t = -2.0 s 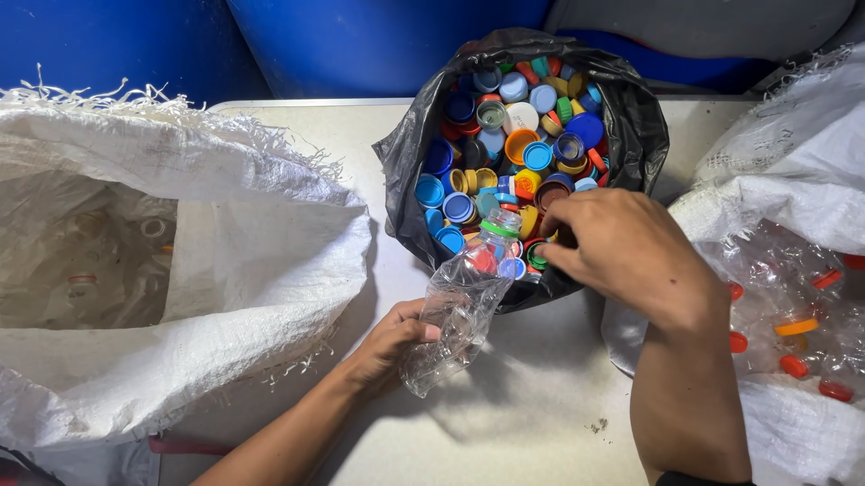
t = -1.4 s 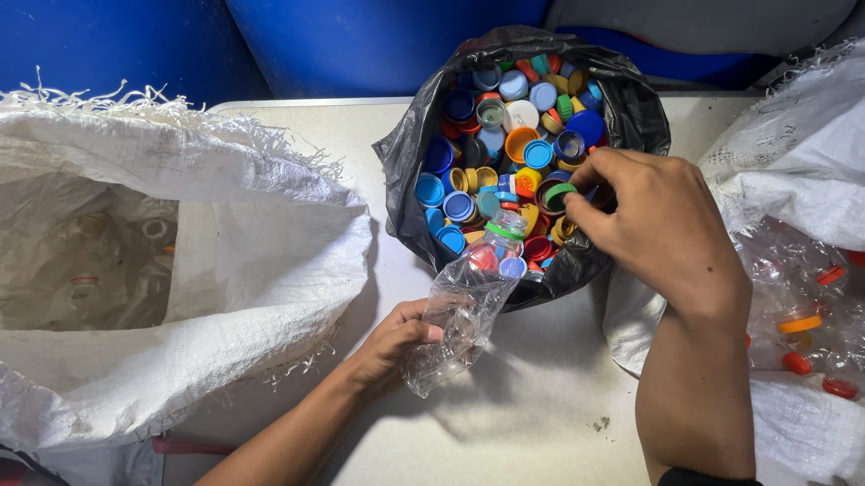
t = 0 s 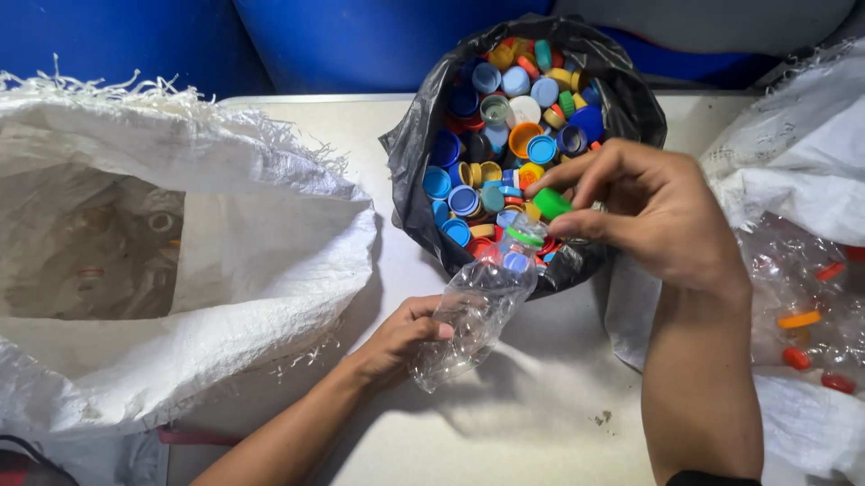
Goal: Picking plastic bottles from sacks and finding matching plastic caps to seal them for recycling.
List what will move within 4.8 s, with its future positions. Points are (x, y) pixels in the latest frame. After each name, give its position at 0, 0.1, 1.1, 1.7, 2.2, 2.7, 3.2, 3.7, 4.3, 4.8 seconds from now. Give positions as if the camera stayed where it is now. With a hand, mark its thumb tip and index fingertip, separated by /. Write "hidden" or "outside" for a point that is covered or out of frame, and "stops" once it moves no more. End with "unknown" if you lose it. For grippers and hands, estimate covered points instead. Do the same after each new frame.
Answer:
clear plastic bottle with green neck ring: (474, 308) (476, 308) (486, 335) (481, 311) (477, 312) (475, 312) (479, 322) (483, 333) (486, 346) (475, 306)
bright green bottle cap: (551, 204) (541, 214) (563, 264) (513, 158) stops
ribbed green bottle cap: hidden hidden (551, 202) (548, 198) (540, 220) (549, 231) (555, 246) (560, 256) (562, 274) (564, 165)
left hand: (450, 333)/(484, 304) (450, 334)/(483, 305) (450, 348)/(491, 333) (451, 330)/(489, 314) (450, 330)/(488, 314) (449, 329)/(486, 314) (449, 342)/(487, 322) (447, 349)/(488, 334) (448, 356)/(490, 346) (448, 328)/(487, 307)
right hand: (565, 221)/(579, 197) (560, 229)/(568, 204) (573, 278)/(542, 257) (549, 198)/(555, 169) (554, 244)/(550, 215) (566, 253)/(540, 216) (569, 266)/(537, 228) (565, 291)/(537, 254) (566, 295)/(533, 272) (558, 197)/(551, 173)

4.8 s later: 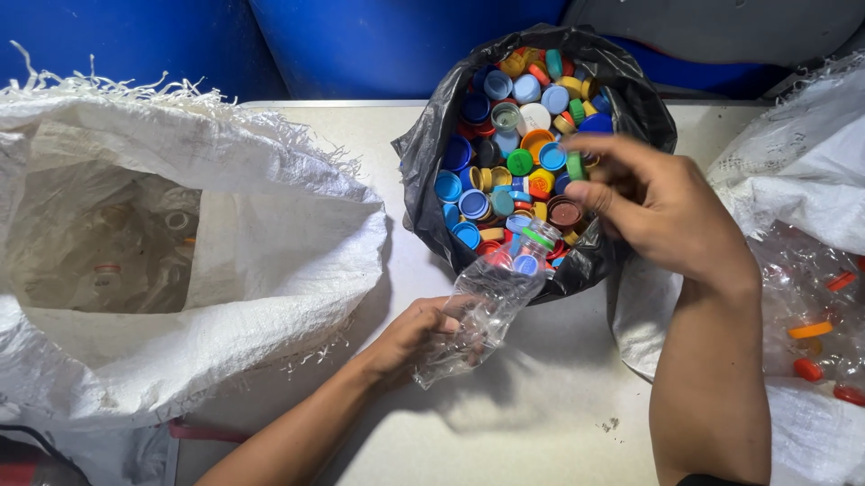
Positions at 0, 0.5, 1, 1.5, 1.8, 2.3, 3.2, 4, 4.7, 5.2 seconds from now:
clear plastic bottle with green neck ring: (482, 305) (444, 277) (442, 274) (435, 277) (434, 276) (439, 277) (472, 309) (468, 314) (470, 326) (509, 334)
ribbed green bottle cap: (574, 165) (555, 140) stops
royal blue bottle cap: (456, 153) (456, 153) (456, 153) (456, 153) (456, 153) (550, 139) (519, 178) stops
dark blue bottle cap: (594, 140) (594, 140) (594, 140) (594, 140) (594, 140) (586, 134) (572, 121) (533, 207) (534, 228) (591, 269)
left hand: (456, 327)/(494, 307) (420, 295)/(466, 287) (419, 292)/(465, 285) (409, 281)/(457, 284) (407, 279)/(455, 282) (410, 280)/(459, 287) (435, 302)/(482, 312) (441, 306)/(486, 319) (449, 314)/(489, 333) (486, 352)/(491, 319)
right hand: (568, 197)/(561, 173) (532, 261)/(530, 234) (545, 191)/(550, 175) (531, 176)/(526, 139) (502, 187)/(463, 144) (546, 159)/(560, 142) (583, 157)/(579, 123) (560, 240)/(539, 212) (532, 255)/(523, 232) (541, 290)/(544, 276)

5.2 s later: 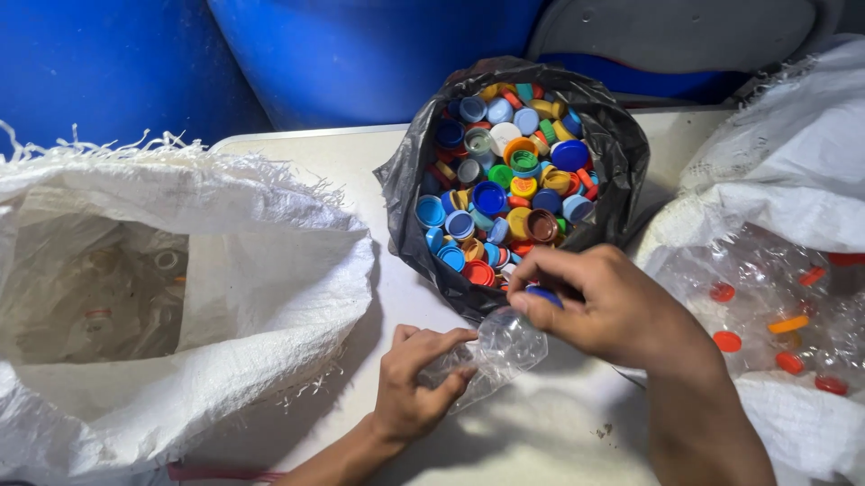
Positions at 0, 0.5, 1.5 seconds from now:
clear plastic bottle with green neck ring: (489, 354) (744, 379) hidden
dark blue bottle cap: (542, 296) outside hidden
left hand: (470, 373)/(473, 339) (474, 379)/(461, 328) (519, 371)/(512, 371)
right hand: (514, 310)/(518, 296) (849, 428)/(860, 401) (426, 320)/(399, 253)

